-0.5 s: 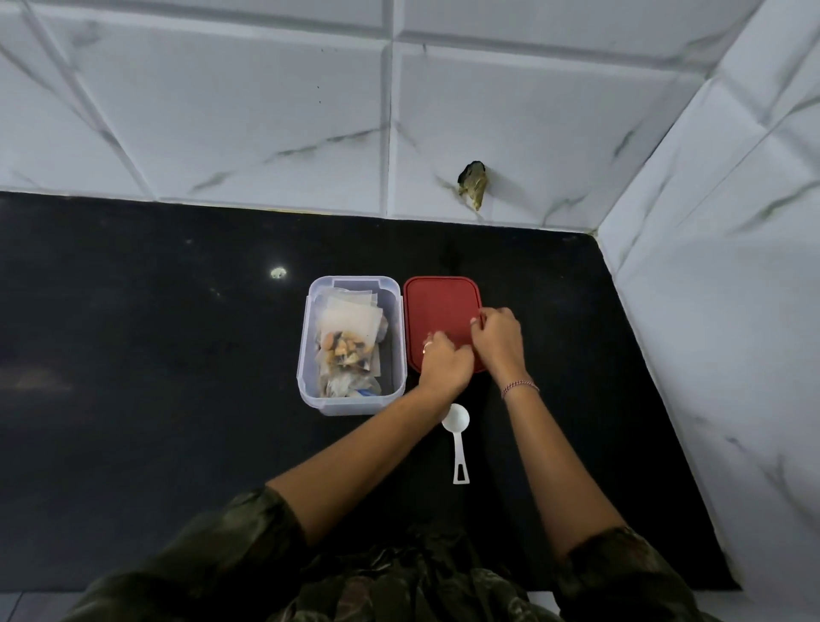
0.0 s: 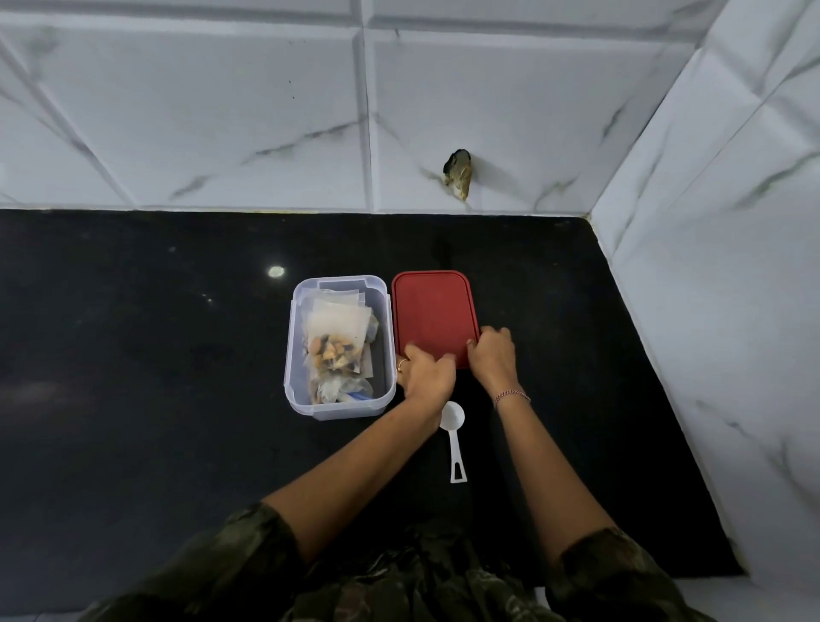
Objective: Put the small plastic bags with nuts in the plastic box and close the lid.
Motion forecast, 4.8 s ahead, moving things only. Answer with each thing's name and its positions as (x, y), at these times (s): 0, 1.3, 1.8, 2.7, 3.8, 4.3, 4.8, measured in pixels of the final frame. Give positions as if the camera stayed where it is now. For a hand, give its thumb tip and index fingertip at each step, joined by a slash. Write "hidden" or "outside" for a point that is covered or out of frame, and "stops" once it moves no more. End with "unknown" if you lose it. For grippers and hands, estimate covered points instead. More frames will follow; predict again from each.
red plastic lid: (434, 318) (386, 253) (354, 320) (348, 331) (354, 343) (351, 344) (345, 340)
left hand: (448, 354)/(417, 345) (362, 264)/(373, 261) (301, 310)/(284, 290) (289, 321)/(282, 305) (310, 257)/(311, 288) (295, 296)/(287, 317) (311, 375)/(312, 396)
right hand: (472, 338)/(482, 335) (373, 292)/(386, 266) (388, 329)/(404, 312) (386, 326)/(396, 311) (364, 254)/(372, 283) (374, 282)/(389, 300) (375, 377)/(373, 422)

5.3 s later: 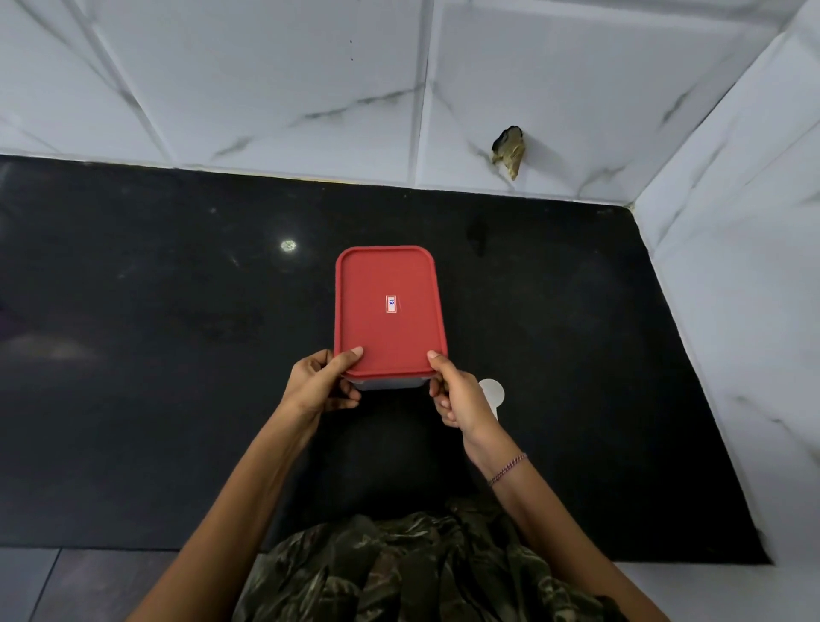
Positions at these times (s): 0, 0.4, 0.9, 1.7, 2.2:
white plastic measuring spoon: (493, 409) (493, 409) (493, 409) (501, 337) (498, 335)
left hand: (360, 349)/(352, 360) (339, 341)/(349, 374) (453, 434)/(468, 437) (504, 366)/(514, 364) (503, 371)/(499, 356)
right hand: (428, 352)/(435, 392) (428, 350)/(430, 392) (503, 417)/(506, 417) (500, 361)/(496, 355) (495, 357)/(493, 352)

